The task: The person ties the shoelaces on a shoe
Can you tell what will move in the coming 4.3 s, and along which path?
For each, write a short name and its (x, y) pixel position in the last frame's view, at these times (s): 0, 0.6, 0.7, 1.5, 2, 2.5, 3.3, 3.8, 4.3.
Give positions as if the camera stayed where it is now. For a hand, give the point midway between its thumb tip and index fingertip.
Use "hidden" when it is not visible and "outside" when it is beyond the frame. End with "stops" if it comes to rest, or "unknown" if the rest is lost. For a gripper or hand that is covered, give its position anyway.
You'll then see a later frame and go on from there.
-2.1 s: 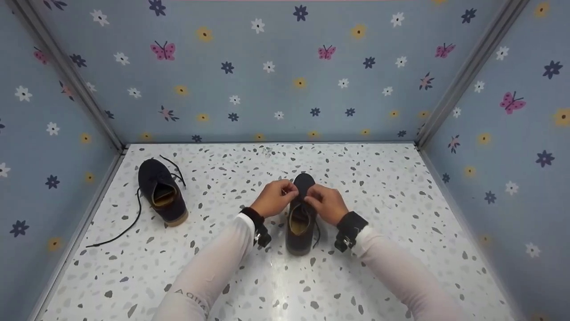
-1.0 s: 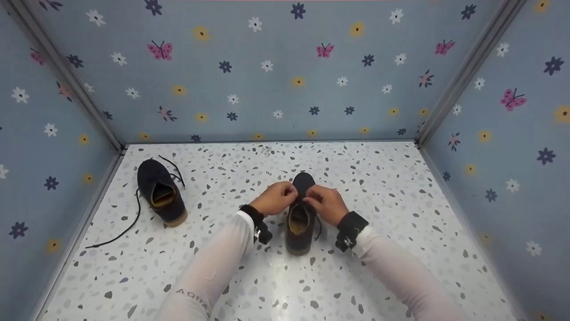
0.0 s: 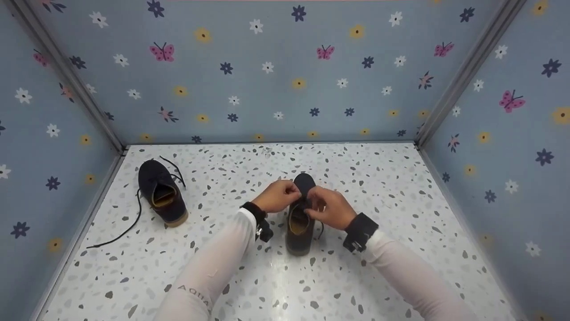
left hand: (294, 191) (288, 189) (287, 188) (288, 187) (291, 185) (286, 186) (285, 186) (282, 185) (278, 186)
right hand: (301, 200) (306, 200) (308, 199) (313, 193) (311, 194) (319, 191) (311, 194) (326, 194) (333, 194)

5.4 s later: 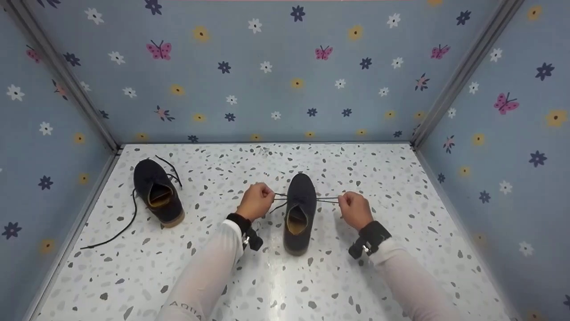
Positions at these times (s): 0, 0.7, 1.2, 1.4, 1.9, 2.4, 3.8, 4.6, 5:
dark navy lace-up shoe: (299, 214) (300, 214) (299, 214) (299, 215) (304, 212) (341, 191) (364, 200) stops
dark navy lace-up shoe: (159, 193) (159, 193) (159, 193) (159, 193) (153, 189) (155, 191) (166, 182) (249, 180) (272, 186)
left hand: (267, 192) (268, 195) (243, 180) (226, 180) (173, 185) (164, 194) (178, 195) (253, 201) (273, 210)
right hand: (334, 197) (322, 194) (301, 201) (297, 206) (307, 202) (345, 184) (358, 171) (293, 188) (286, 189)

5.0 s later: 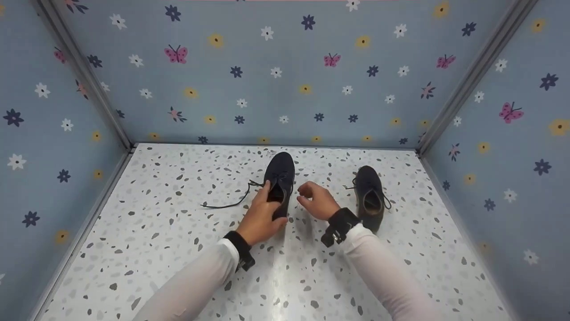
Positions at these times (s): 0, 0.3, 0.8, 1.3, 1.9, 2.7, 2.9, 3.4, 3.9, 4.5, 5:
dark navy lace-up shoe: (279, 185) (284, 188) (274, 192) (285, 212) (291, 220) stops
left hand: (279, 210) (282, 215) (277, 215) (290, 235) (287, 221) (268, 212) (264, 209) (263, 193) (264, 188) (281, 177) (298, 177)
right hand: (292, 190) (291, 192) (317, 185) (340, 177) (341, 179) (337, 197) (333, 205) (332, 204) (336, 186) (339, 166) (332, 155)

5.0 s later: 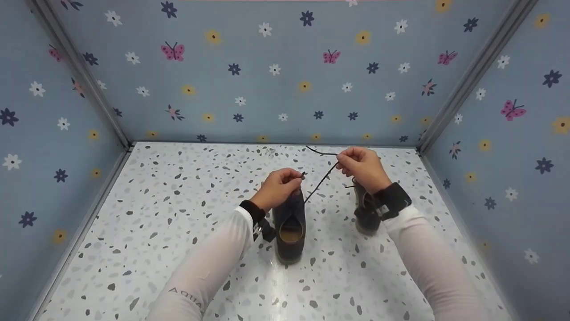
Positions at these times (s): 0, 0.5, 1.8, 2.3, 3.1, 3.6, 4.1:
left hand: (297, 177) (308, 188) (294, 183) (290, 181) (286, 181) (284, 182) (280, 190)
right hand: (332, 154) (322, 149) (301, 190) (309, 194) (300, 191) (290, 203) (288, 205)

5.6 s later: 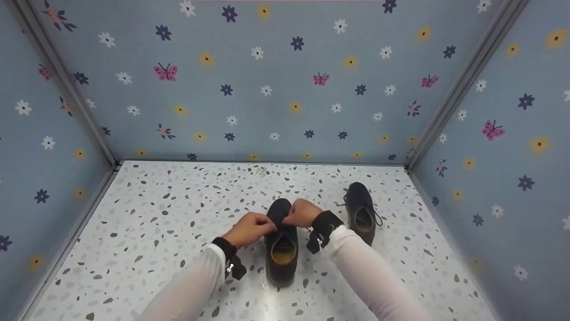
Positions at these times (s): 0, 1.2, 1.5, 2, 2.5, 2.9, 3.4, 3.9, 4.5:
left hand: (269, 225) (269, 199) (276, 202) (262, 190) (247, 191) (237, 201) (227, 216) (215, 221) (226, 223)
right hand: (285, 217) (302, 205) (302, 206) (319, 194) (344, 182) (361, 186) (375, 199) (381, 204) (367, 200)

